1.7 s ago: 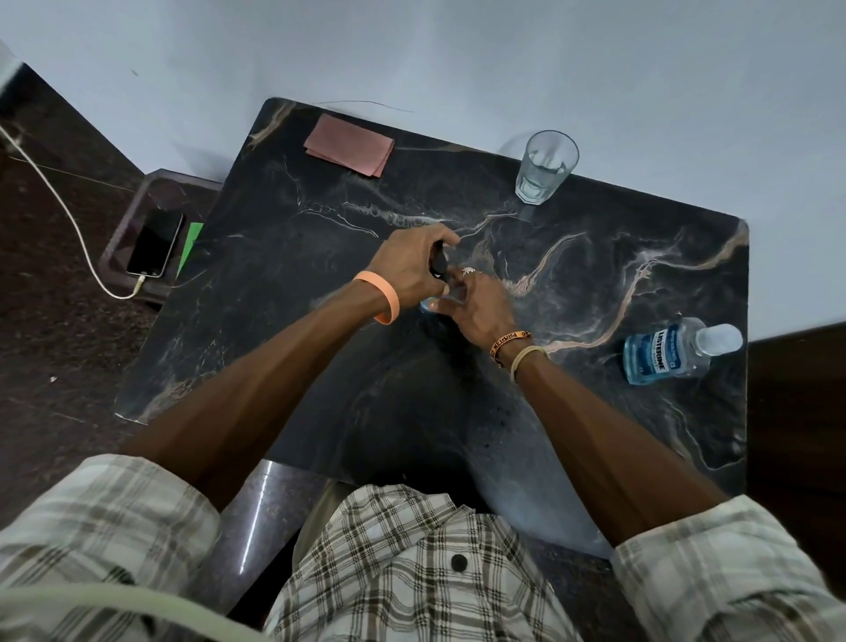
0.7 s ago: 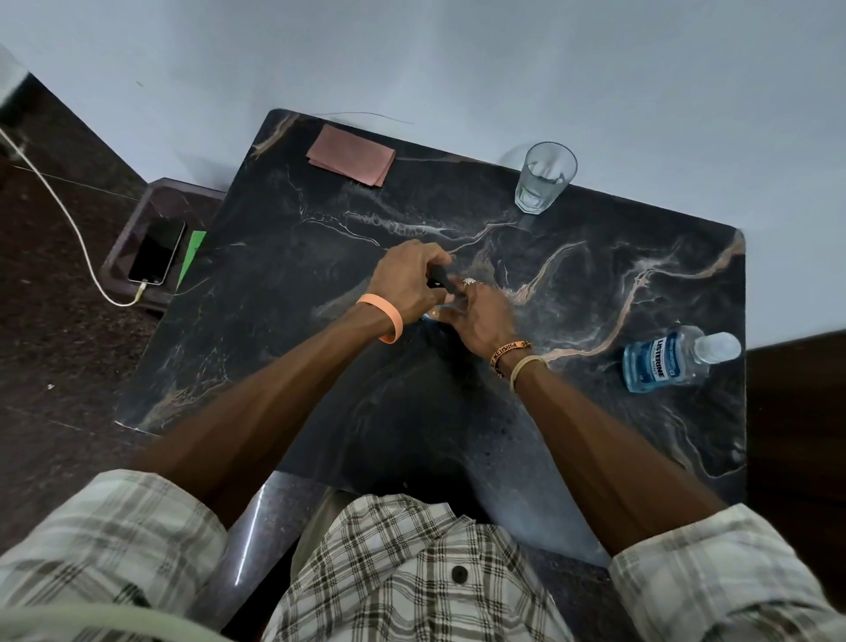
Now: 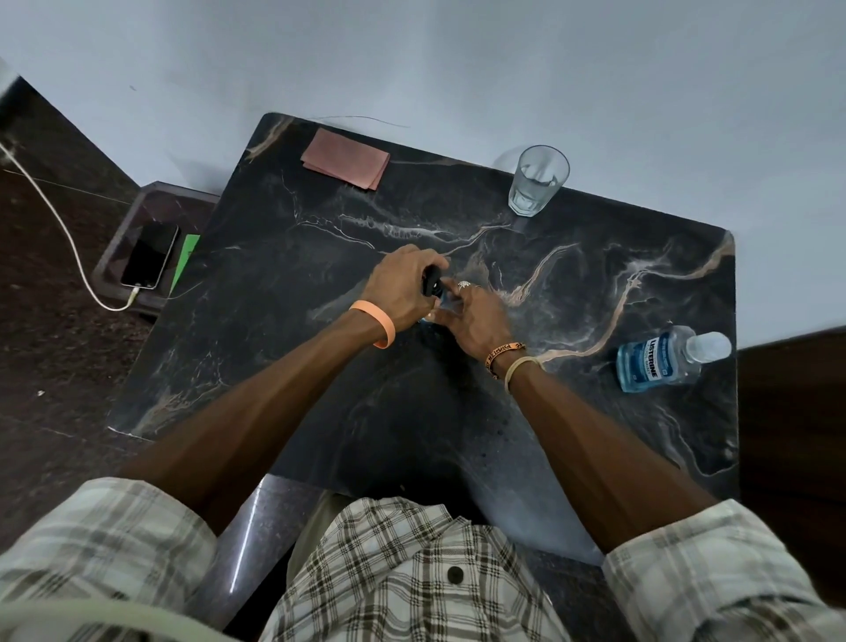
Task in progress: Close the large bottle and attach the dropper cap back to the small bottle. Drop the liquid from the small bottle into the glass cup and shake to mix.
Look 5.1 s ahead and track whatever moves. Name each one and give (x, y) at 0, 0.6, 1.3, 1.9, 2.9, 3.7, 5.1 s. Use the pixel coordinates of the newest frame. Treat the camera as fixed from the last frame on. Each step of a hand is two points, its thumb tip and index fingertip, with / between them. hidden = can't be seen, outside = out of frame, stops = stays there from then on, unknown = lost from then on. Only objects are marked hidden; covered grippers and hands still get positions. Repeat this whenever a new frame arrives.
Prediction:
clear drinking glass: (537, 181) (537, 181) (537, 181) (537, 181) (537, 181) (537, 181) (439, 136)
left hand: (439, 300)/(443, 267) (439, 296)/(442, 268) (447, 302)/(440, 274) (444, 302)/(428, 285) (448, 319)/(437, 271) (496, 204)/(483, 171) (454, 182)/(417, 106)
right hand: (427, 312)/(436, 283) (425, 312)/(439, 286) (428, 309)/(438, 285) (426, 311)/(437, 286) (430, 313)/(446, 278) (535, 206)/(592, 176) (408, 177)/(457, 109)

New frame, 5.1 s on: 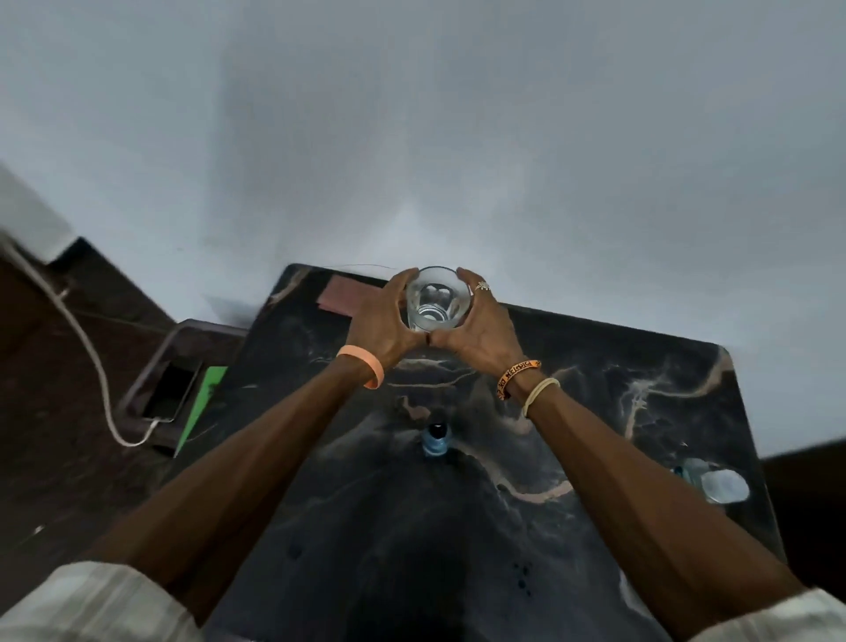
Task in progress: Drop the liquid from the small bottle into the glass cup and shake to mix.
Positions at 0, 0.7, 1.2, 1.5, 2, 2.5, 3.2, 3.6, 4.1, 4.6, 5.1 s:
small blue bottle with black pump cap: (436, 438) (436, 438) (436, 438) (436, 438) (436, 438) (436, 438) (438, 436) (437, 435) (407, 442) (356, 467) (343, 470)
clear drinking glass: (436, 300) (295, 439) (306, 446) stops
left hand: (451, 335)/(417, 273) (310, 457)/(272, 419) (321, 463)/(291, 431) (328, 471)/(278, 422) (340, 424)/(312, 369) (417, 438)/(400, 392) (425, 456)/(433, 423) (427, 465)/(434, 426) (427, 476)/(415, 453) (311, 496)/(292, 472) (307, 502)/(286, 473)
right hand: (411, 335)/(451, 273) (281, 480)/(298, 416) (302, 479)/(310, 424) (306, 482)/(326, 405) (360, 398)/(348, 329) (489, 410)/(488, 359) (440, 460)/(441, 422) (425, 449)/(436, 421) (378, 460)/(399, 381) (347, 483)/(320, 407) (330, 484)/(302, 415)

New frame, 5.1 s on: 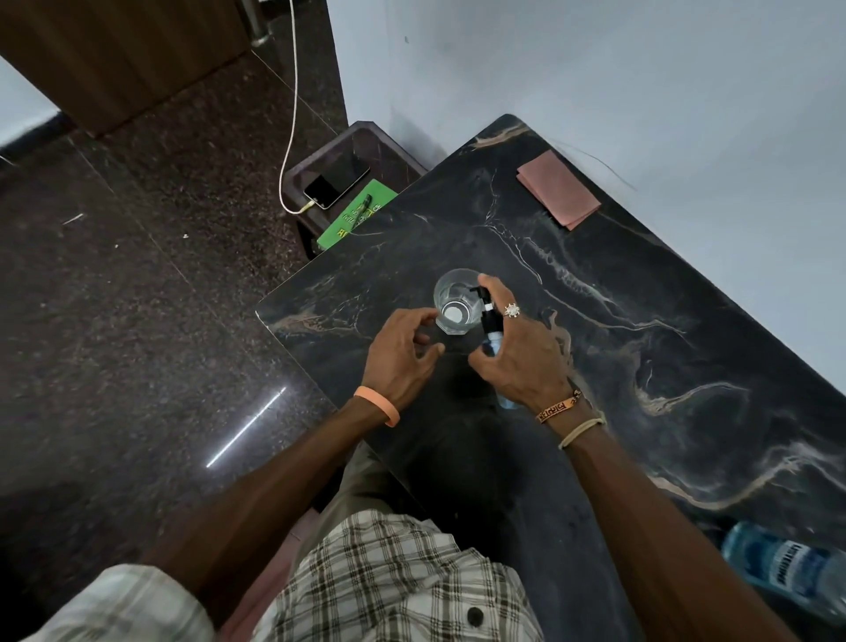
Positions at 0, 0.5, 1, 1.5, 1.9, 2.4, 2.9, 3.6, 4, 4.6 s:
small blue bottle with black pump cap: (496, 342) (491, 346) (493, 346) (496, 343) (493, 339) (494, 343) (507, 355) (541, 405) (536, 410) (536, 410)
left hand: (442, 347)/(437, 312) (442, 336)/(435, 300) (454, 324)/(436, 293) (451, 328)/(434, 293) (450, 333)/(435, 294) (447, 336)/(436, 295) (448, 338)/(438, 295) (451, 345)/(435, 296) (446, 341)/(424, 290) (475, 334)/(462, 280)
right hand: (476, 346)/(488, 271) (473, 355)/(485, 279) (475, 356)/(489, 279) (478, 351)/(492, 279) (474, 341)/(490, 275) (480, 348)/(491, 281) (473, 351)/(531, 292) (506, 400)/(548, 368) (583, 387)/(648, 350) (468, 344)/(487, 293)

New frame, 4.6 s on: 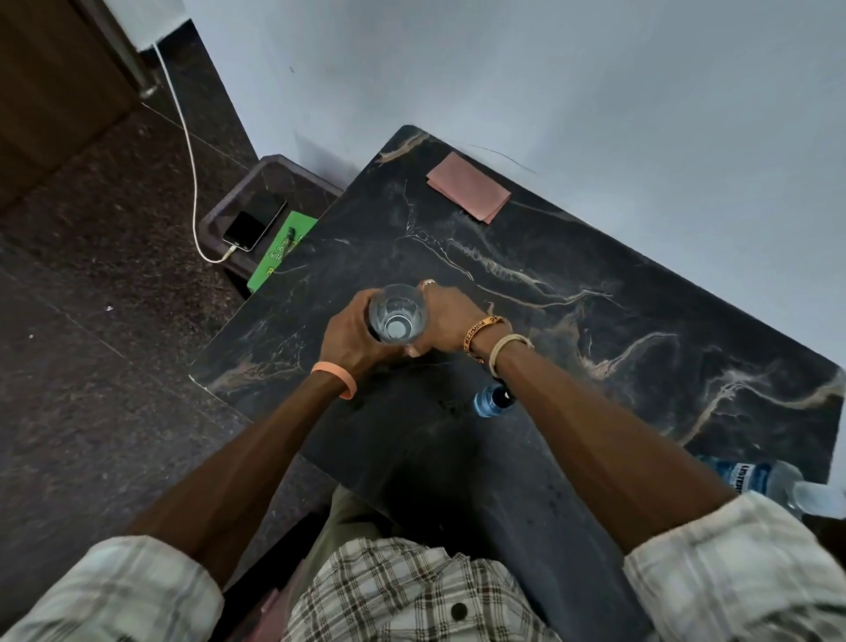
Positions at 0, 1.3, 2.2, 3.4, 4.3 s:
clear drinking glass: (397, 315) (693, 368) (663, 370) (669, 264) (664, 270)
left hand: (416, 346)/(391, 296) (680, 407)/(686, 313) (672, 422)/(666, 327) (654, 296)/(660, 245) (585, 293)/(588, 265)
right hand: (411, 357)/(420, 302) (664, 413)/(731, 341) (630, 409)/(694, 346) (646, 284)/(692, 262) (657, 319)/(703, 293)

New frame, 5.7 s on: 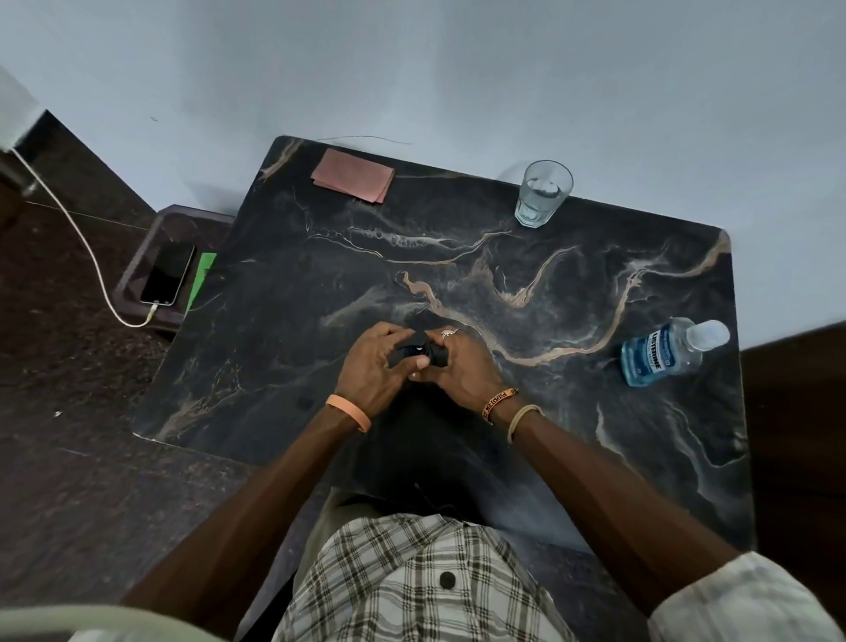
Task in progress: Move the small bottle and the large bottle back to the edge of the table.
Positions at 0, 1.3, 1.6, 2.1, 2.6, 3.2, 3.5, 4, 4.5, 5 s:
large Listerine bottle: (668, 351) (666, 351) (663, 331) (691, 213) (669, 215) stops
left hand: (424, 356)/(414, 337) (624, 366)/(650, 327) (633, 331)/(659, 311) (666, 221)/(694, 190) (644, 233)/(674, 192) (631, 233)/(650, 188) (562, 231)/(584, 207) (369, 316)/(381, 293) (385, 374)/(403, 349) (407, 377)/(410, 352)
right hand: (408, 371)/(417, 343) (638, 364)/(685, 351) (650, 334)/(667, 335) (679, 214)/(692, 223) (654, 215)/(666, 225) (639, 224)/(694, 213) (673, 245)/(744, 226) (496, 347)/(514, 311) (417, 390)/(431, 345) (408, 382)/(425, 348)

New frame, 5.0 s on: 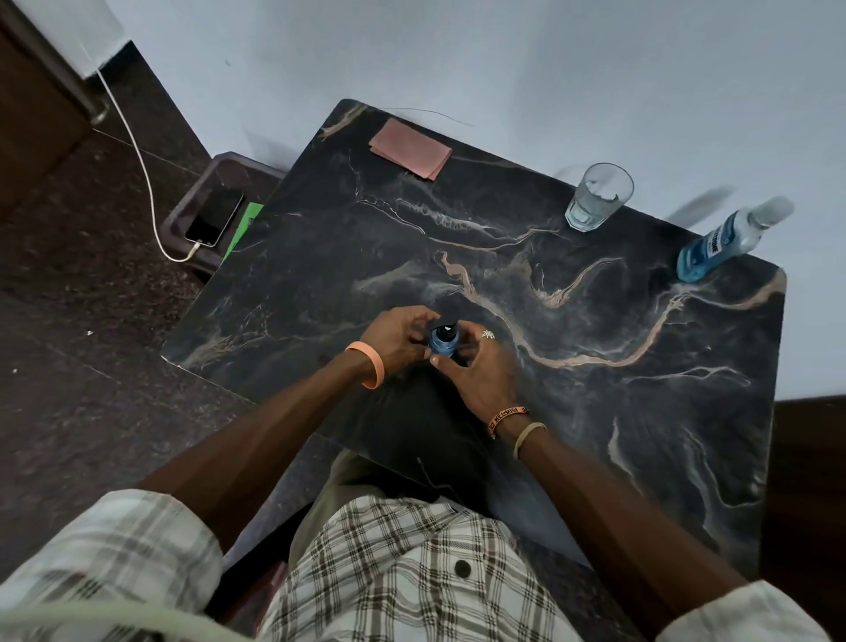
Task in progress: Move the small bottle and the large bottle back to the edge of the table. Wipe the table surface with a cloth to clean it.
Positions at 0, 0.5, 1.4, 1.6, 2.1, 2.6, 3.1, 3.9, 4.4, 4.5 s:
small blue bottle with black pump cap: (444, 339) (459, 303) (512, 168) (514, 157) (498, 152) stops
folded pink cloth: (410, 148) (410, 148) (410, 148) (410, 148) (410, 148) (410, 148) (410, 148) (415, 148) (442, 143) (474, 178)
left hand: (430, 352)/(437, 329) (453, 324)/(452, 297) (489, 185)/(500, 164) (489, 171)/(501, 156) (470, 154)/(474, 154) (477, 162)/(494, 148) (471, 174)/(483, 138) (395, 145)/(374, 133) (448, 161)/(443, 154) (474, 196)/(475, 186)
right hand: (431, 357)/(453, 328) (448, 319)/(458, 294) (498, 171)/(510, 165) (502, 159)/(516, 155) (485, 155)/(503, 149) (488, 155)/(502, 145) (485, 162)/(516, 143) (416, 183)/(416, 169) (435, 154)/(449, 149) (453, 177)/(461, 180)

